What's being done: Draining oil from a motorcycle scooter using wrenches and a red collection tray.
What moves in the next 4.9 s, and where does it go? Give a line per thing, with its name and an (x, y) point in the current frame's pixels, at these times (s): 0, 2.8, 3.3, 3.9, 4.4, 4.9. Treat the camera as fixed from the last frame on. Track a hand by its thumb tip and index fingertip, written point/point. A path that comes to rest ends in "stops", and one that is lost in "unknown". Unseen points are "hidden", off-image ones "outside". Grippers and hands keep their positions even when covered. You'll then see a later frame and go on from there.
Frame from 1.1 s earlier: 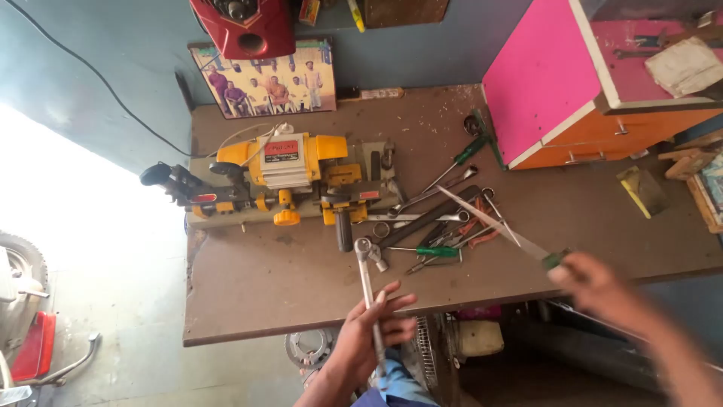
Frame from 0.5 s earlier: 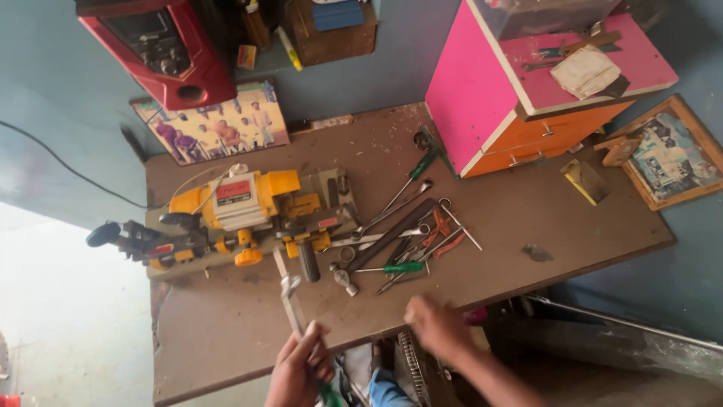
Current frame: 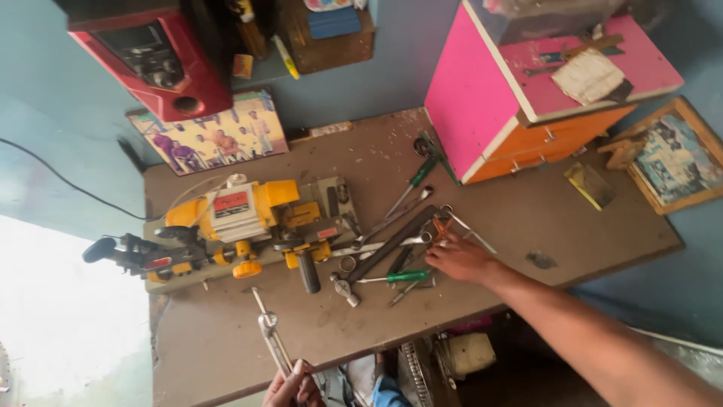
bunch of wrenches and screwdrivers: (282, 360) hidden hidden (581, 63) (304, 161) (183, 269)

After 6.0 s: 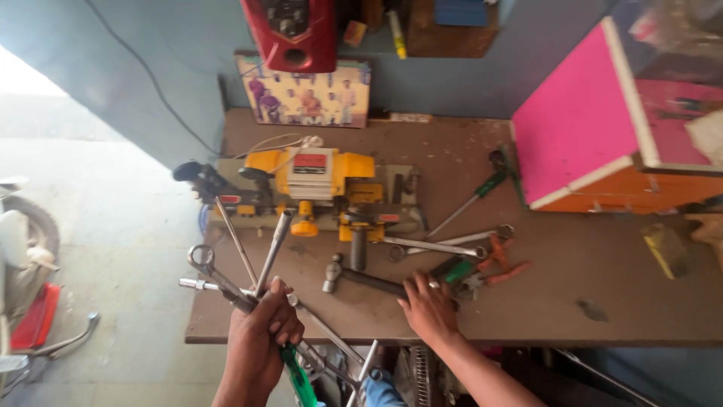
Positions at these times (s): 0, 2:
bunch of wrenches and screwdrivers: (269, 317) (312, 311)
long green-handled screwdriver: (471, 200) (407, 290)
ball-peen hammer: (378, 284) (417, 252)
left hand: (276, 289)/(286, 297) (337, 308)/(345, 316)
right hand: (397, 305)/(405, 284) (409, 261)/(405, 255)

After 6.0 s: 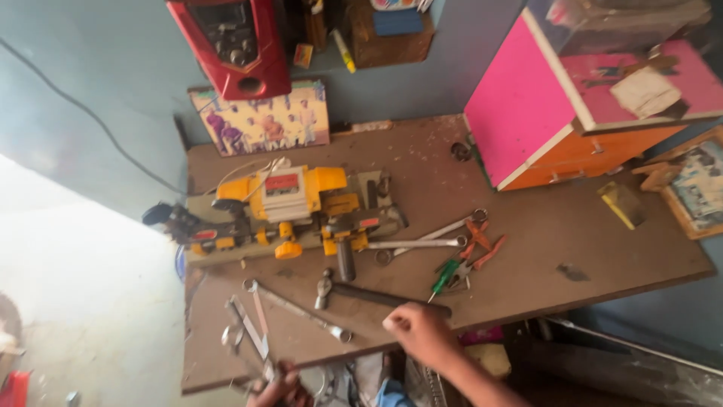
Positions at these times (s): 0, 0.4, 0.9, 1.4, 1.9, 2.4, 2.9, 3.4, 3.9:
bunch of wrenches and screwdrivers: (269, 371) (284, 349) (275, 356) (266, 355) (257, 365) (257, 351) (252, 354) (248, 359) (225, 353)
long green-handled screwdriver: hidden (300, 373) (291, 377) (283, 377) hidden hidden hidden hidden hidden
ball-peen hammer: (373, 296) (373, 296) (373, 296) (373, 296) (373, 296) (355, 279) (342, 287) stops
short green-handled screwdriver: (443, 280) (443, 280) (443, 280) (443, 280) (421, 269) (432, 249) stops
left hand: (282, 389)/(287, 379) (295, 330)/(298, 318) (287, 332)/(290, 321) (276, 335)/(281, 325) (271, 347)/(276, 335) (267, 334)/(275, 324) (265, 338)/(274, 330) (261, 346)/(268, 334) (239, 350)/(244, 337)
right hand: (385, 322)/(389, 322) (389, 323)/(395, 319) (403, 358)/(411, 351) (430, 293)/(425, 282) (437, 270)/(433, 255) (415, 293)/(422, 273) (389, 315)/(403, 302) (384, 309)/(402, 293) (390, 312)/(407, 290)

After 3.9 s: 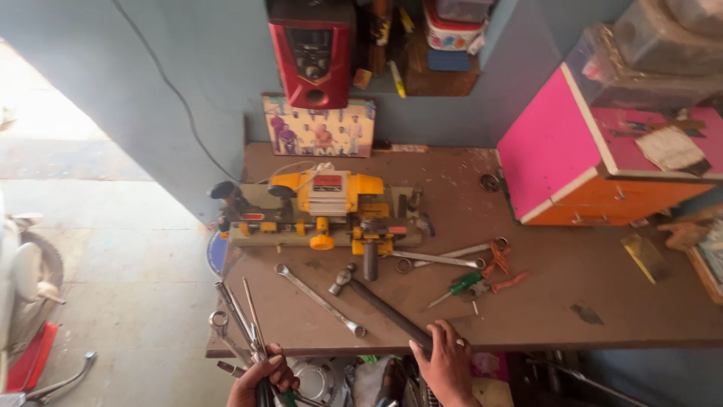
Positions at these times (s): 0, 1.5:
bunch of wrenches and screwdrivers: (260, 362) outside
left hand: (273, 360)/(278, 350) outside
right hand: (414, 344)/(432, 324) (41, 257)/(60, 246)

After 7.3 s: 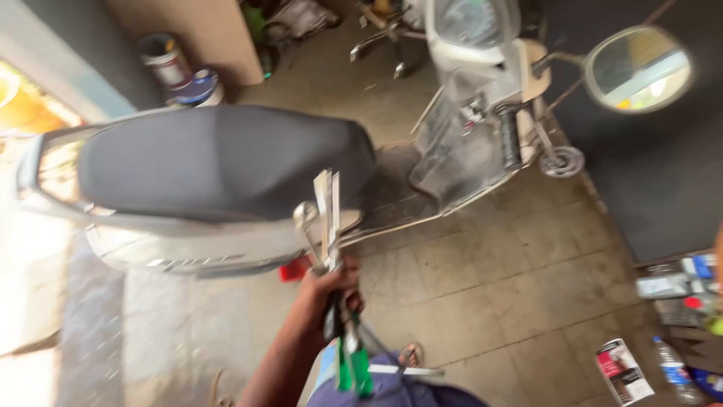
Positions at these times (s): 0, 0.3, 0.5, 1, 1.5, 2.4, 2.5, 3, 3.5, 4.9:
bunch of wrenches and screwdrivers: (337, 292) (318, 314) (311, 313) (318, 304) (334, 312) (351, 301) (352, 290) stops
left hand: (350, 280)/(354, 267) (342, 293)/(347, 282) (339, 294)/(342, 284) (339, 306)/(339, 298) (344, 307)/(342, 303) (361, 286)/(360, 281) (358, 281)/(357, 278) (333, 269)/(331, 262) (316, 251)/(319, 248) (308, 259)/(302, 256)

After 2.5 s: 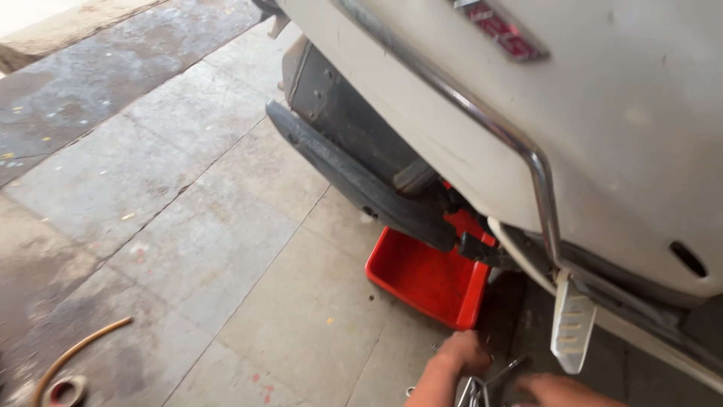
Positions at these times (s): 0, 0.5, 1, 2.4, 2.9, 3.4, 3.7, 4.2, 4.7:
offset ring spanner: hidden hidden hidden (458, 387) (457, 348) (417, 336) (381, 343) (429, 302) (440, 247)
red plastic tray: (427, 271) (427, 271) (427, 271) (427, 271) (427, 271) (441, 279) (347, 268) (276, 267) (276, 267)
left hand: (487, 359)/(480, 349) (485, 294)/(474, 279) (509, 229)/(514, 230) (492, 224)/(478, 212) (489, 224)/(474, 216) (485, 223)/(469, 218) (482, 226)/(470, 216) (483, 212)/(473, 209) (482, 203)/(468, 201)
right hand: (520, 395)/(518, 391) (476, 404)/(472, 400) (424, 386)/(434, 391) (493, 379)/(488, 396) (459, 319)/(459, 328) (421, 312)/(421, 328) (370, 346)/(366, 353) (449, 277)/(432, 281) (471, 227)/(463, 218)

